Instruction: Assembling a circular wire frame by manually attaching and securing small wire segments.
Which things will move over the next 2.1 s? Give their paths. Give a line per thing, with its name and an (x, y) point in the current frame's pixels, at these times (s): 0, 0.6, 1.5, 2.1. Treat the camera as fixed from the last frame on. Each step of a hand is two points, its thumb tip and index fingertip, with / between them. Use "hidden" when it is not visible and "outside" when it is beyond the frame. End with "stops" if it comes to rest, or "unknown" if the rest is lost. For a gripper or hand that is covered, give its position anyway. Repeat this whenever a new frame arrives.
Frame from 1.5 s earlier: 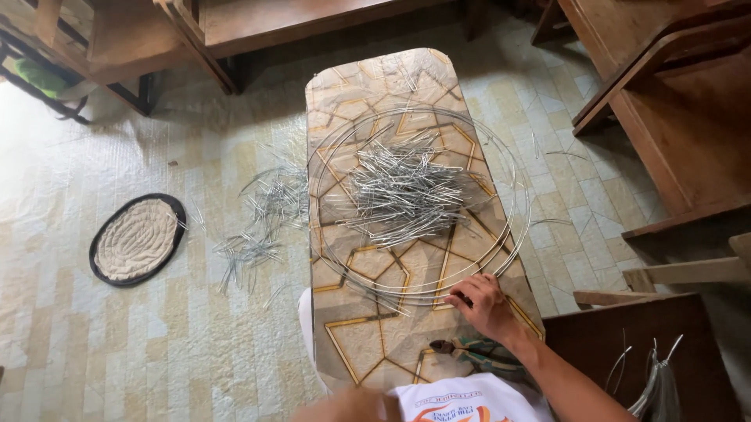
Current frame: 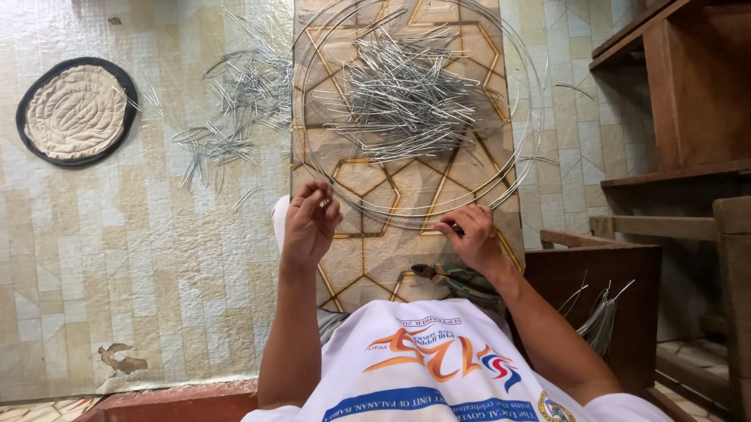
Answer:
large coil of silver wire: (418, 105) (425, 108) (425, 93) (398, 100)
left hand: (320, 195)/(325, 186) (396, 216)/(407, 213) (363, 211)/(374, 213) (347, 189)/(356, 194)
right hand: (435, 227)/(441, 222) (450, 210)/(466, 192) (565, 97)/(557, 104) (437, 253)/(429, 253)

